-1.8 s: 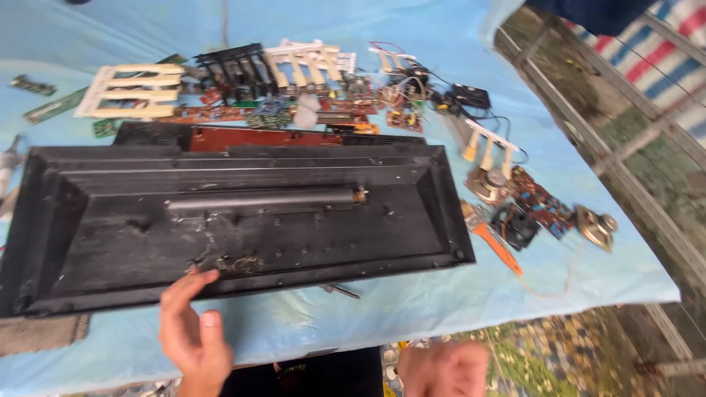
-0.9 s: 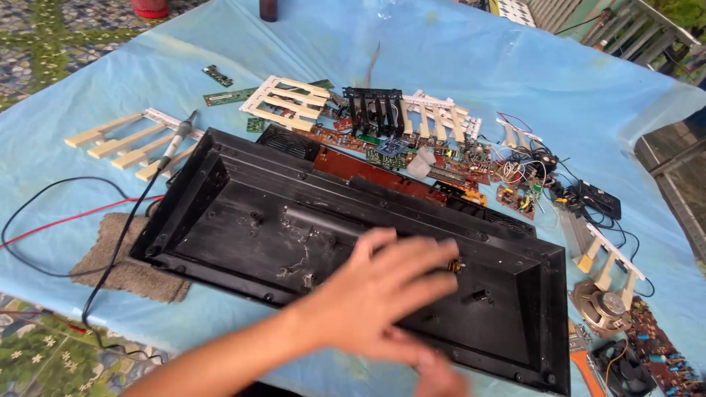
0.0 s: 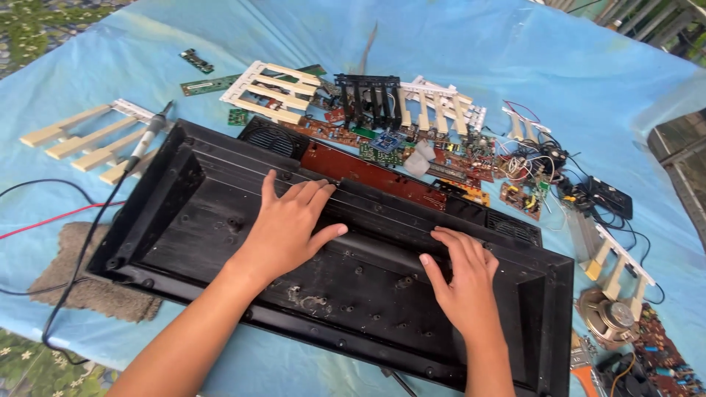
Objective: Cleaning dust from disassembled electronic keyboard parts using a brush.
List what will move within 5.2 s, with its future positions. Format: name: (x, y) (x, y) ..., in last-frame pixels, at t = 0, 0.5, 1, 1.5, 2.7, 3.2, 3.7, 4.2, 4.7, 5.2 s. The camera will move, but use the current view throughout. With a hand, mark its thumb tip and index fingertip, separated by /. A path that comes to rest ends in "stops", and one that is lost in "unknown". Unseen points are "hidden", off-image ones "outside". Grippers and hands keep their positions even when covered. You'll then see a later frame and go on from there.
large black plastic keyboard casing: (342, 265) (346, 285) (346, 274) (338, 264) (342, 250) (343, 256) (343, 256) (343, 256) (340, 234) (342, 236)
long black battery compartment cover: (375, 245) (375, 245) (375, 245) (375, 245) (375, 245) (375, 245) (375, 245) (362, 237) stops
black screwdriver: (400, 382) (400, 382) (400, 382) (400, 382) (469, 246) (214, 194) (69, 203) stops
left hand: (344, 229)/(332, 188) (315, 353)/(319, 298) (242, 320)/(268, 324) (252, 309)/(267, 319) (342, 256)/(347, 210) (235, 212)/(227, 197) (70, 207)/(60, 198) (324, 205)/(309, 189) (321, 254)/(322, 208) (291, 229)/(299, 202)
right hand: (425, 259)/(429, 238) (411, 372)/(425, 327) (420, 382)/(420, 367) (418, 374)/(416, 364) (466, 266)/(469, 268) (375, 285)/(387, 256) (427, 267)/(429, 254) (429, 264)/(423, 259) (431, 261)/(419, 248) (423, 268)/(422, 249)

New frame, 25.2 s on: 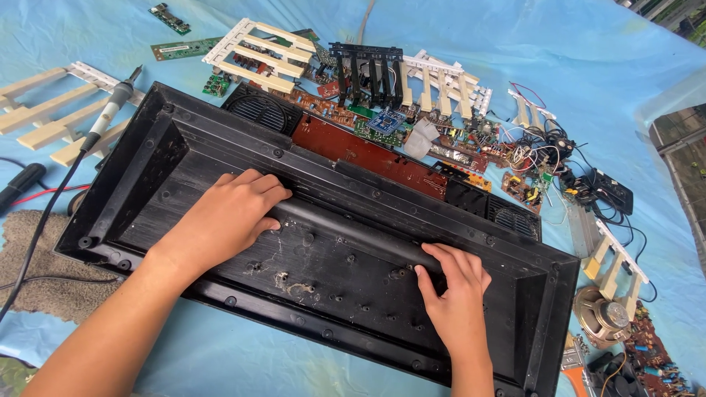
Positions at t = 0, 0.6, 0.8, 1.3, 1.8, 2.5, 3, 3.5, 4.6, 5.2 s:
long black battery compartment cover: (353, 230) (353, 229) (354, 227) (353, 227) (354, 226) (375, 214) (388, 220) (382, 237) (381, 231) (390, 242)
left hand: (273, 225)/(285, 196) (275, 225)/(286, 197) (276, 223)/(287, 196) (274, 225)/(289, 195) (274, 225)/(289, 193) (294, 206)/(301, 162) (298, 209)/(303, 167) (304, 192)/(301, 207) (285, 171)/(297, 185) (293, 237)/(312, 191)
right hand: (418, 270)/(420, 249) (419, 268)/(421, 246) (420, 267)/(422, 245) (418, 268)/(420, 246) (418, 270)/(421, 246) (466, 262)/(477, 240) (490, 277)/(516, 249) (491, 258)/(482, 255) (512, 258)/(486, 253) (527, 270)/(534, 252)

